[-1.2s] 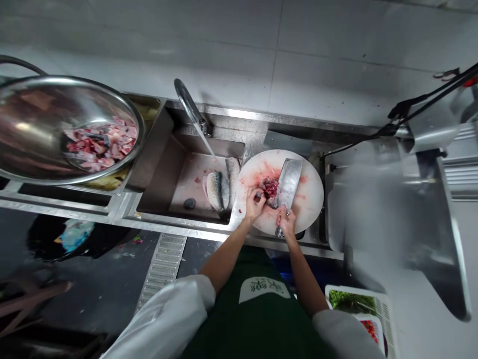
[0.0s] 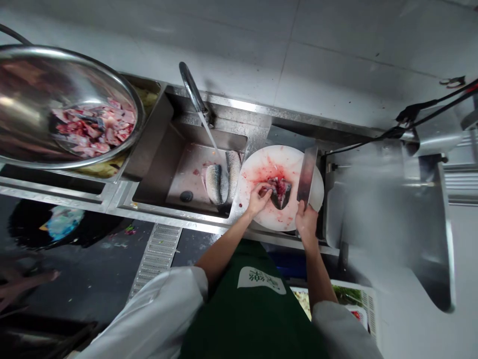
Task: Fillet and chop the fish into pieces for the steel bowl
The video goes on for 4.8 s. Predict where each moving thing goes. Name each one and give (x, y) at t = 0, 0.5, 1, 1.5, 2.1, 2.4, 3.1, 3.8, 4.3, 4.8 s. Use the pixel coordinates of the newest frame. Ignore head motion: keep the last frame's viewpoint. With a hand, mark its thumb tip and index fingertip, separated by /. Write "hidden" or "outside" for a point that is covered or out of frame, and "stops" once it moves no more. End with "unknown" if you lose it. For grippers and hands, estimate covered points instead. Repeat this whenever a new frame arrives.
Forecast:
steel cleaver: (306, 179) (286, 177) (287, 183) (289, 190) (289, 199) (294, 202) (294, 195) (296, 196) (297, 190) (291, 209)
bloody fish head: (279, 192) (276, 194) (283, 195) (283, 195) (283, 195) (284, 199) (282, 201) (280, 203) (277, 203) (251, 188)
small dark fish scrap: hidden hidden (212, 220) (156, 287) hidden hidden hidden hidden hidden hidden
left hand: (271, 190)/(269, 189) (273, 192)/(274, 190) (216, 214)/(219, 214) (164, 277)/(169, 274) (246, 216)/(247, 213) (280, 203)/(279, 198) unknown
right hand: (301, 200)/(296, 206) (285, 197)/(283, 201) unknown

